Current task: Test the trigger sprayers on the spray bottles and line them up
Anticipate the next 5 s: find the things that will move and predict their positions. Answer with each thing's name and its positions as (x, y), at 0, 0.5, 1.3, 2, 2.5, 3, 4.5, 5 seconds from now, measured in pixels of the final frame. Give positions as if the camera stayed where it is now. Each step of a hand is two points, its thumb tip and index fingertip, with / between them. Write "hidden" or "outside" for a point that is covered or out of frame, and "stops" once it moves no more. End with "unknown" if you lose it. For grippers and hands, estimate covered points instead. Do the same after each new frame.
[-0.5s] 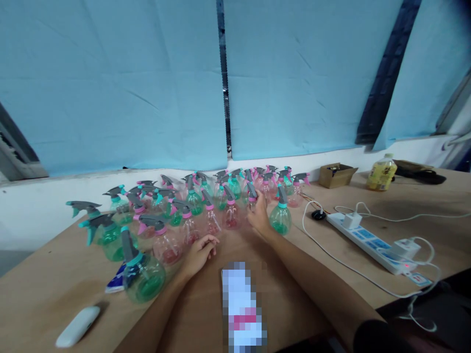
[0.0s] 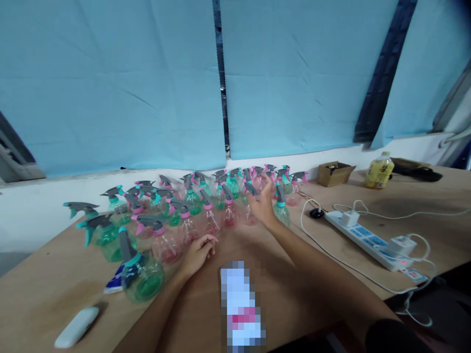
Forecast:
green spray bottle: (281, 213) (279, 215) (232, 236) (231, 238) (231, 238) (231, 237) (278, 216) (274, 212)
left hand: (215, 241)/(217, 244) (215, 241)/(218, 244) (215, 241)/(218, 244) (215, 242)/(218, 244) (215, 242)/(218, 245) (215, 242)/(218, 245) (171, 308)/(173, 288) (154, 288)/(150, 278)
right hand: (250, 193)/(262, 175) (274, 192)/(277, 182) (224, 221)/(220, 208) (224, 223)/(215, 218) (224, 222)/(215, 218) (225, 220)/(216, 214) (275, 202)/(280, 189) (270, 200)/(284, 187)

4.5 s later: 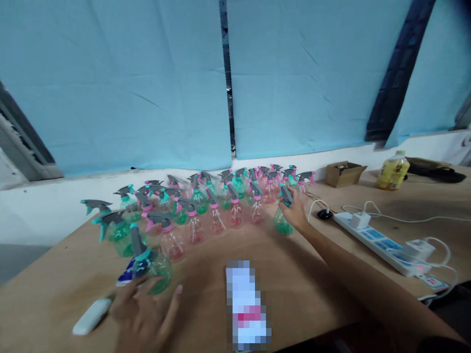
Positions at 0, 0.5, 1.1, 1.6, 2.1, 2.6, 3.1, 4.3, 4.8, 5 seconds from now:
green spray bottle: (152, 268) (157, 270) (205, 250) (230, 235) (241, 236) (240, 238) (239, 238) (238, 235) (224, 234) (177, 247)
left hand: (179, 303)/(181, 284) (162, 283)/(158, 273) (207, 264)/(196, 240) (234, 250)/(223, 228) (226, 243)/(227, 244) (225, 244)/(226, 248) (225, 245)/(226, 249) (226, 249)/(227, 253) (227, 250)/(229, 248) (225, 248)/(228, 246)
right hand: (281, 202)/(286, 189) (277, 200)/(290, 187) (243, 230)/(237, 226) (225, 221)/(221, 212) (232, 220)/(223, 217) (231, 221)/(223, 219) (231, 220)/(223, 219) (231, 216)/(230, 209) (222, 208)/(221, 207) (178, 218)/(177, 214)

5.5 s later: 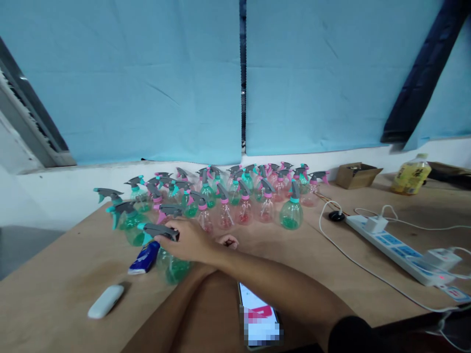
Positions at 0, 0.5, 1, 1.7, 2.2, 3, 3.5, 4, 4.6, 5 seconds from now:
pink spray bottle: (186, 230) (186, 230) (188, 224) (245, 221) (245, 229) (244, 229) (244, 230) (243, 230) (243, 230) (237, 220)
right hand: (157, 239)/(164, 239) (175, 214)/(177, 194) (179, 206)/(184, 209) (236, 201)/(233, 197) (240, 215)/(234, 215) (238, 214)/(231, 214) (238, 214)/(232, 213) (238, 213)/(232, 213) (239, 210)/(236, 209) (236, 200)/(234, 197)

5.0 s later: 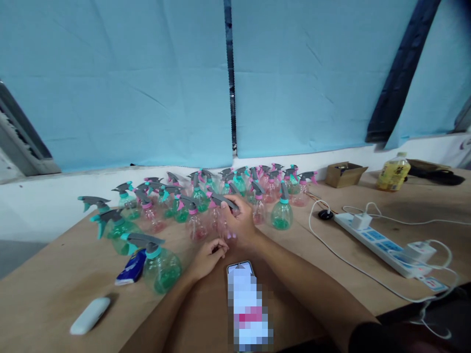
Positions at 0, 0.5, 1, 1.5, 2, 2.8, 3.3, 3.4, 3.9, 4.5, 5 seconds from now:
pink spray bottle: (227, 225) (186, 237) (176, 246) stops
pink spray bottle: (196, 224) (196, 224) (196, 224) (194, 223) (200, 219) (236, 230) (237, 232) stops
right hand: (224, 205)/(223, 201) (169, 212)/(171, 201) (162, 225)/(166, 217) (184, 203)/(184, 189) (191, 196)/(191, 191) (230, 210)/(228, 203) (230, 215)/(228, 216) (230, 216)/(227, 215) (230, 218)/(222, 215) stops

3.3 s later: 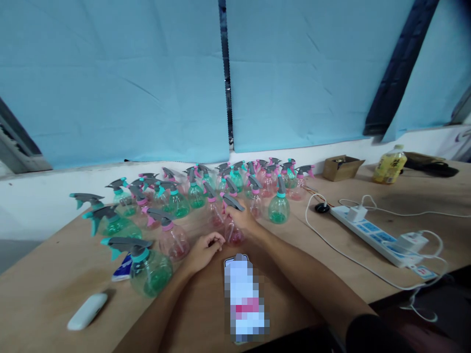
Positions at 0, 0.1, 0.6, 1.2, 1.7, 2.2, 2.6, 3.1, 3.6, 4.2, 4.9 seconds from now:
pink spray bottle: (233, 227) (233, 226) (233, 228) (234, 229) (233, 230) (233, 229) (233, 229) (233, 227) (224, 219) (191, 217) (190, 222)

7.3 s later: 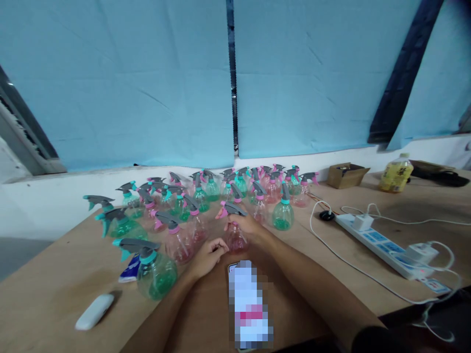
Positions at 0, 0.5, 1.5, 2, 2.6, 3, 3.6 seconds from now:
pink spray bottle: (235, 233) (232, 230) (218, 215) stops
pink spray bottle: (238, 203) (238, 203) (238, 203) (238, 210) (243, 230) (242, 233) (240, 235)
left hand: (225, 249)/(226, 253) (224, 246)/(226, 250) (225, 241)/(224, 233) (224, 240)/(224, 227) (224, 240)/(226, 235) (225, 241)/(227, 239) (226, 239)/(226, 246)
right hand: (230, 220)/(223, 217) (224, 214)/(218, 209) (208, 203)/(215, 188) (234, 189)/(239, 177) (232, 212)/(225, 208) (235, 219)/(228, 219) (234, 221)/(226, 221)

